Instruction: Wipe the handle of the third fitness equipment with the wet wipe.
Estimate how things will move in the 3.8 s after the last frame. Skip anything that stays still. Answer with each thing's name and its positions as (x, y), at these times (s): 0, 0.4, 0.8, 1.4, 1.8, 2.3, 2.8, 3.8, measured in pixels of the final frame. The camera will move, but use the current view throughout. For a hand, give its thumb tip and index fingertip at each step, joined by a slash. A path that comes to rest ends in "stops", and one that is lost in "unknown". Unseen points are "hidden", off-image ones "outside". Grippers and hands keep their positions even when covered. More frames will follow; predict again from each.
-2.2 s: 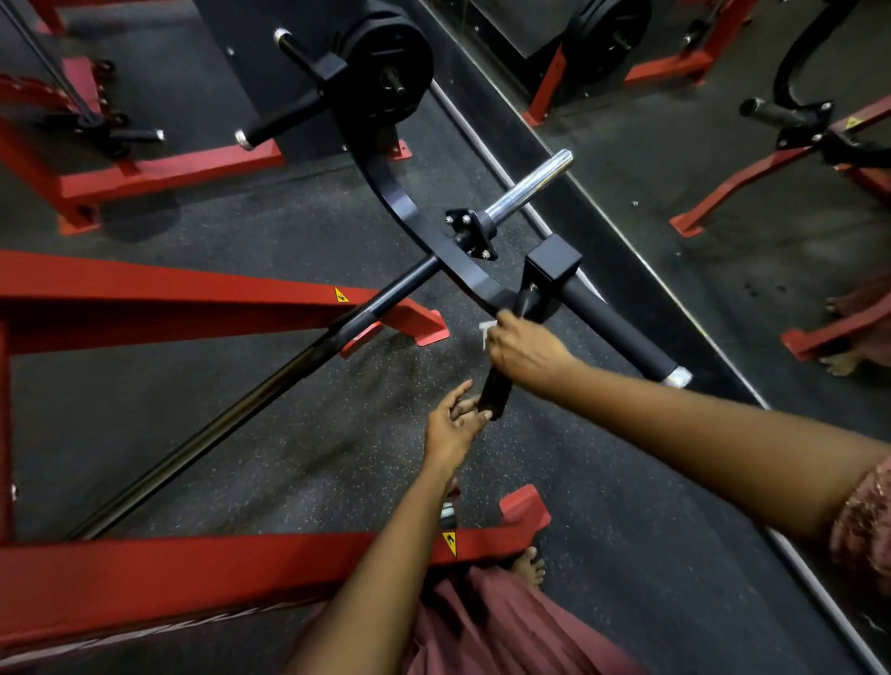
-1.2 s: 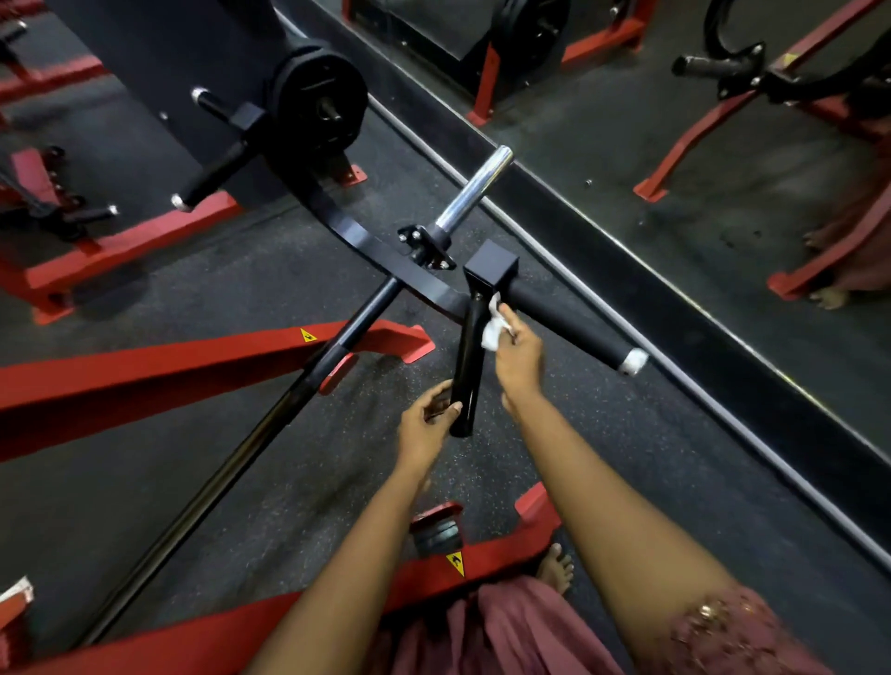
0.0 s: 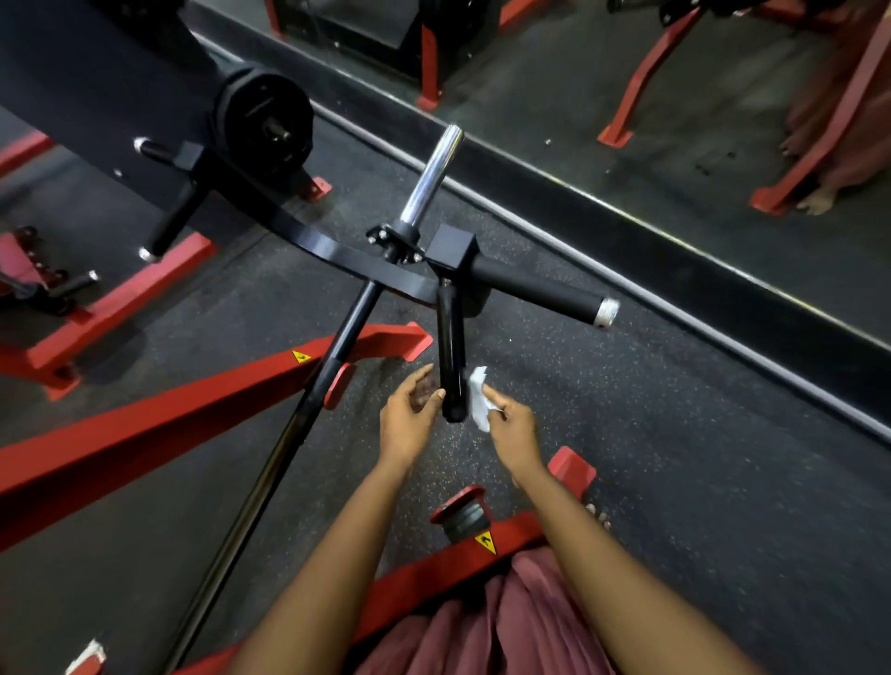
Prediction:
white wet wipe: (480, 398) (551, 261) (502, 261) (495, 256) (544, 276) (524, 264) (617, 312) (516, 295)
left hand: (442, 393)/(433, 364) (497, 250)/(486, 203) (489, 242)/(486, 235) (476, 259)/(474, 234) (476, 257)/(475, 235) (476, 259)/(476, 235) (476, 259)/(477, 237) (473, 251)/(477, 232)
right hand: (495, 410)/(486, 385) (570, 288)/(555, 251) (523, 277)/(504, 249) (509, 283)/(490, 251) (578, 320)/(551, 286) (555, 278)/(525, 266) (639, 326)/(629, 295) (544, 298)/(530, 292)

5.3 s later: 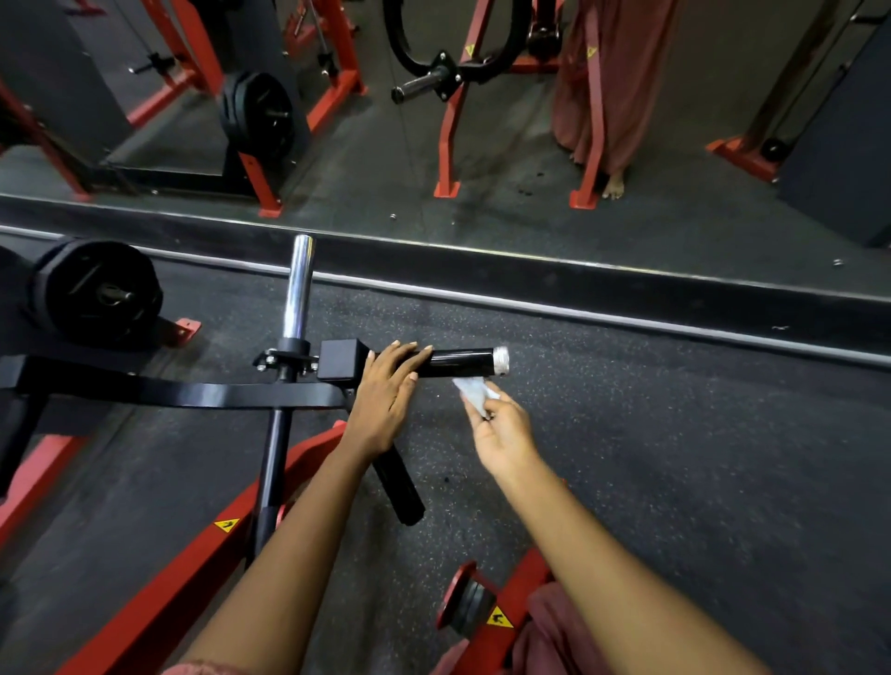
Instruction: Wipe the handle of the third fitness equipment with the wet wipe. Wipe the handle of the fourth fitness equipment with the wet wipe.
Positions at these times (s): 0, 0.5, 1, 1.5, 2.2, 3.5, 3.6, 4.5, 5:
white wet wipe: (475, 394) (512, 382) (509, 361) (510, 354) (633, 414) hidden hidden hidden hidden
left hand: (412, 371)/(425, 346) (479, 387)/(476, 341) (482, 381)/(484, 342) (482, 383)/(484, 343) (611, 457)/(602, 401) unknown
right hand: (479, 405)/(474, 382) (514, 398)/(513, 370) (523, 386)/(512, 350) (517, 383)/(514, 344) (665, 437)/(646, 399) unknown

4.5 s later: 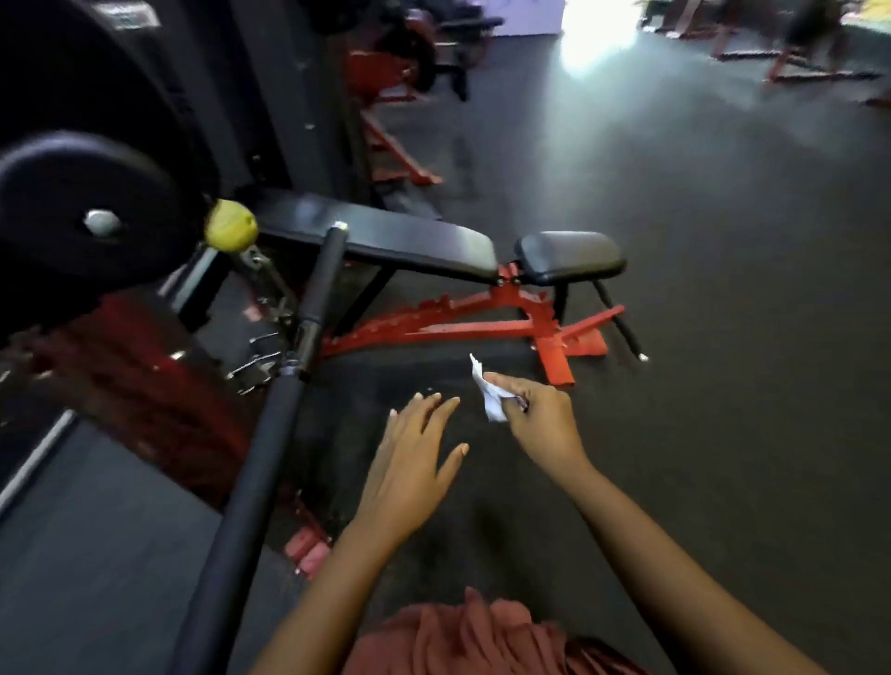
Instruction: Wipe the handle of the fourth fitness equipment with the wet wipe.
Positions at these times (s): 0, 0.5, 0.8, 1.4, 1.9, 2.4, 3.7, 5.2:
white wet wipe: (490, 391) (332, 360) (319, 396) (248, 520) (277, 441) (271, 463) (354, 464) (267, 472)
left hand: (464, 439)/(453, 390) (333, 464)/(266, 432) (247, 598)/(148, 595) (269, 637)/(202, 631) (248, 671)/(176, 665) (279, 650)/(210, 648) (346, 621)/(281, 620) (324, 647)/(259, 653)
right hand: (508, 403)/(488, 376) (360, 357)/(316, 352) (342, 384)/(297, 386) (280, 516)/(213, 512) (328, 444)/(282, 431) (309, 464)/(279, 452) (362, 472)/(347, 435) (296, 468)/(270, 472)

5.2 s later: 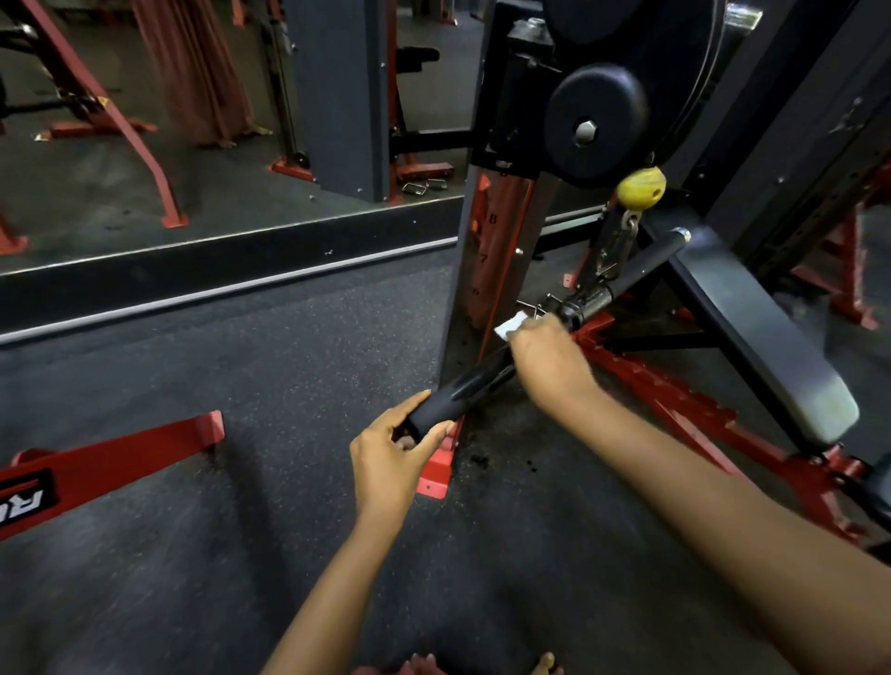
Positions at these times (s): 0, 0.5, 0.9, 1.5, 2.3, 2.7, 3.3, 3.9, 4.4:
white wet wipe: (511, 327) (468, 356) (409, 398) (477, 424) (483, 424) (397, 421) (435, 389) (534, 343) (526, 352)
black straight cable bar: (588, 302) (581, 313) (575, 319) (584, 323) (599, 314) (594, 322) (623, 323) (617, 316) (621, 298)
left hand: (450, 422)/(429, 388) (420, 425)/(404, 390) (398, 419)/(388, 384) (411, 426)/(398, 390) (453, 435)/(428, 394) (462, 427)/(445, 402) (479, 425)/(443, 401) (451, 417)/(416, 389) (512, 381)/(490, 322)
right hand: (526, 341)/(511, 330) (495, 385)/(474, 357) (420, 442)/(405, 390) (487, 429)/(492, 397) (497, 430)/(481, 385) (458, 414)/(408, 403) (494, 378)/(451, 373) (575, 370)/(542, 344) (557, 394)/(539, 355)

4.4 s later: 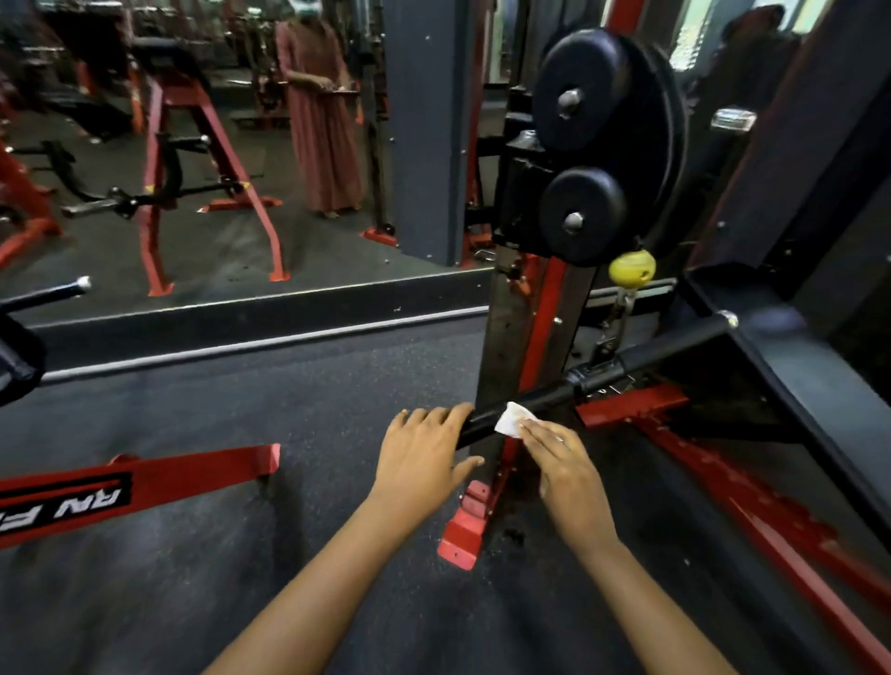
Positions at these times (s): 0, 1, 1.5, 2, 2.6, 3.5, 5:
white wet wipe: (515, 420) (518, 382) (665, 416) (649, 345) (634, 341) (648, 322) (717, 332)
black straight cable bar: (599, 376) (605, 373) (604, 371) (602, 372) (636, 358) (614, 353) (611, 365)
left hand: (484, 446)/(471, 387) (488, 420)/(484, 377) (583, 399)/(562, 343) (621, 376)/(574, 363) (657, 391)/(653, 354) (611, 359)/(631, 319) (634, 356)/(629, 341)
right hand: (544, 467)/(527, 425) (542, 421)/(527, 385) (666, 442)/(670, 406) (665, 364)/(653, 336) (652, 363)/(634, 340) (671, 349)/(661, 318) (721, 361)/(728, 330)

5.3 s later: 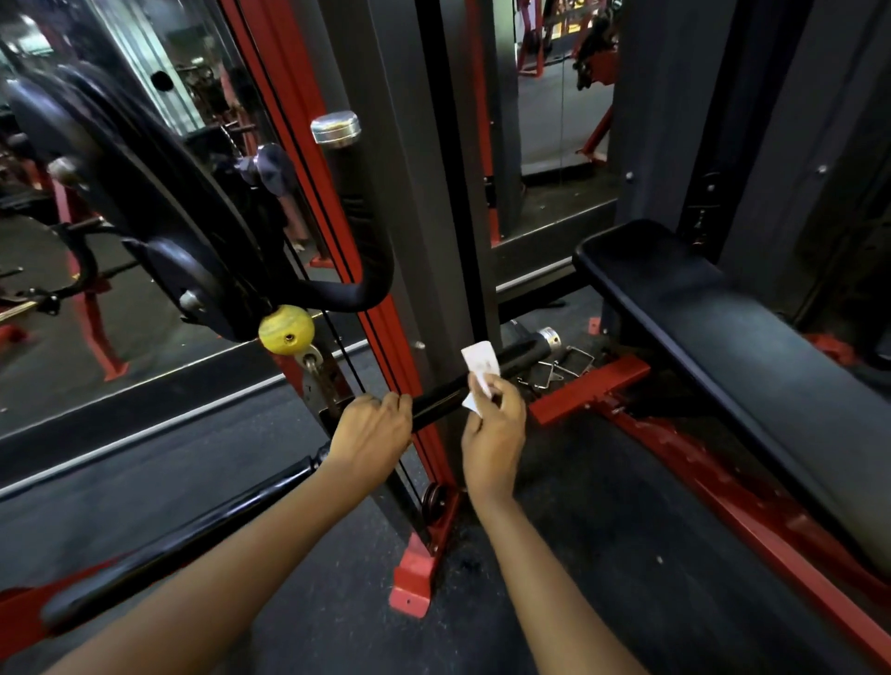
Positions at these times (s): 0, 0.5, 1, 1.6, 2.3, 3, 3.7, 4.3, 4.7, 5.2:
white wet wipe: (480, 372) (530, 344) (544, 363) (483, 394) (487, 416) (508, 366) (526, 337) (565, 351) (571, 347) (566, 362)
black straight cable bar: (362, 440) (360, 448) (360, 447) (365, 444) (367, 443) (365, 435) (352, 449) (348, 450) (349, 453) (338, 461)
left hand: (388, 469)/(386, 437) (399, 478)/(388, 432) (370, 455)/(408, 392) (412, 438)/(423, 380) (410, 439)/(421, 380) (402, 444)/(422, 387) (461, 429)/(455, 362) (523, 387)/(525, 340) (526, 388)/(527, 338) (519, 399)/(522, 350)
right hand: (471, 414)/(469, 378) (531, 371)/(536, 336) (530, 402)/(539, 365) (506, 421)/(515, 390) (481, 434)/(491, 407) (522, 380)/(506, 366) (553, 373)/(533, 341) (598, 377)/(583, 348) (594, 367)/(579, 333) (593, 382)/(572, 350)

